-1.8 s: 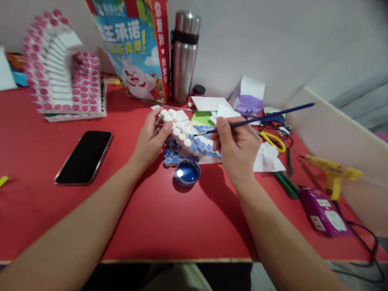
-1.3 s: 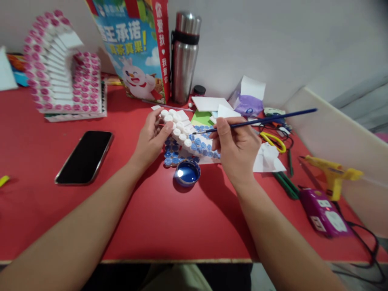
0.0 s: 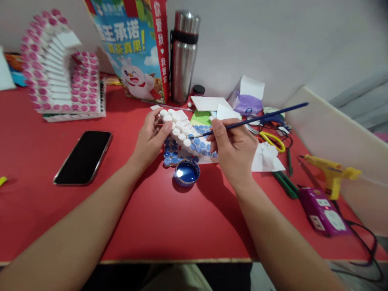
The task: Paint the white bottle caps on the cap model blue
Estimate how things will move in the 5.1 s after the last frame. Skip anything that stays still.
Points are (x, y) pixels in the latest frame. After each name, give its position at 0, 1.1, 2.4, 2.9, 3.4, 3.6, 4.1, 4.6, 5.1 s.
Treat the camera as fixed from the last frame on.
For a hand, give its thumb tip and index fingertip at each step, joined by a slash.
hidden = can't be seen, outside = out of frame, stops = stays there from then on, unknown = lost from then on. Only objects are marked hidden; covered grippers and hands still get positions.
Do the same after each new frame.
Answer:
long blue paintbrush: (249, 121) (248, 120) (256, 120) (249, 122) (249, 120) (251, 121) (247, 124) (248, 121) (247, 120)

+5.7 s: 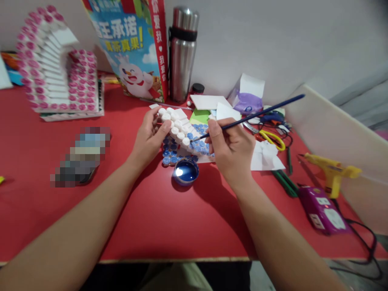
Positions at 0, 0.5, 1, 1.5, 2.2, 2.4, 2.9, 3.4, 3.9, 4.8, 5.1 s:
long blue paintbrush: (247, 118) (246, 119) (282, 108) (279, 132) (274, 128) (273, 128) (245, 139) (229, 144) (227, 145) (227, 137) (224, 139)
left hand: (171, 122)/(166, 108) (171, 122)/(166, 109) (168, 120)/(161, 107) (166, 120)/(160, 108) (163, 117)/(161, 104) (159, 114)/(159, 105) (157, 113)/(158, 102) (158, 112)/(160, 102) stops
right hand: (209, 119)/(209, 135) (209, 116)/(209, 133) (239, 93)/(231, 115) (259, 116)/(250, 126) (264, 114)/(254, 134) (259, 115)/(249, 135) (211, 142)/(210, 158) (199, 148)/(199, 159) (198, 148)/(199, 158) (215, 123)/(219, 143) (221, 120)/(222, 141)

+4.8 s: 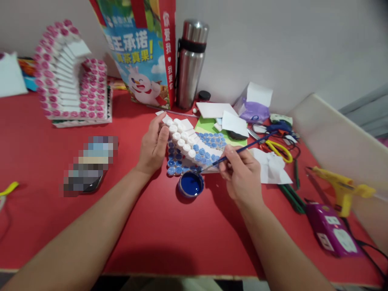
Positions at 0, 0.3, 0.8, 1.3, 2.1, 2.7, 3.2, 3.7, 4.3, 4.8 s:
long blue paintbrush: (234, 154) (231, 156) (301, 92) (257, 105) (247, 108) (250, 107) (251, 107) (246, 107) (249, 105) (251, 106)
right hand: (223, 141)/(225, 158) (229, 138)/(228, 156) (275, 66)/(256, 104) (220, 103)/(218, 126) (211, 106)/(214, 127) (213, 106)/(214, 125) (211, 106)/(213, 124) (213, 107)/(214, 126) stops

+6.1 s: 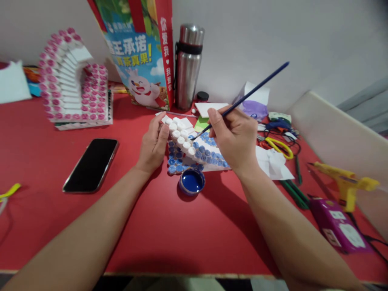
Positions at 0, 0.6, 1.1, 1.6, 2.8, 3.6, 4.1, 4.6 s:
right hand: (206, 104)/(210, 125) (205, 106)/(210, 124) (205, 105)/(208, 124) (203, 107)/(206, 124) stops

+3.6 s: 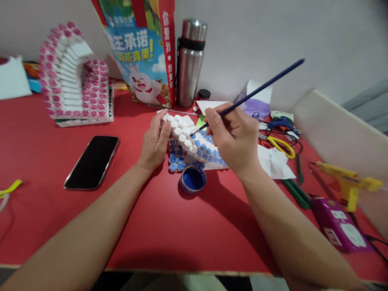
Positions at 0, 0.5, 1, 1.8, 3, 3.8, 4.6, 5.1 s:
long blue paintbrush: (247, 98) (249, 97) (247, 96) (242, 101) (243, 98) (265, 140) (227, 147) (232, 145)
right hand: (203, 107)/(205, 123) (203, 107)/(204, 124) (203, 106)/(205, 122) (197, 110)/(199, 128) (200, 108)/(206, 126) (224, 144)/(219, 157) (200, 155)/(203, 167) (205, 152)/(208, 165)

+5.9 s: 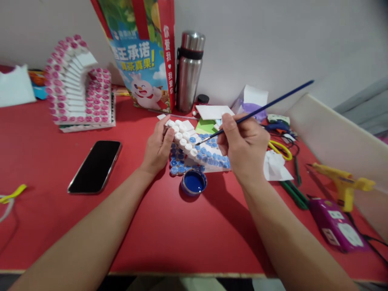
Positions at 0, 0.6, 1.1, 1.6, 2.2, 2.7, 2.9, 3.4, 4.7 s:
long blue paintbrush: (255, 113) (247, 117) (252, 116) (253, 116) (244, 121) (256, 119) (247, 120) (267, 114) (222, 145)
right hand: (220, 109)/(222, 130) (217, 112)/(217, 131) (221, 111)/(221, 131) (222, 110)/(222, 131) (210, 119)/(212, 133) (213, 118)/(216, 134) (212, 118)/(214, 134) (227, 108)/(224, 128) (198, 153)/(206, 167)

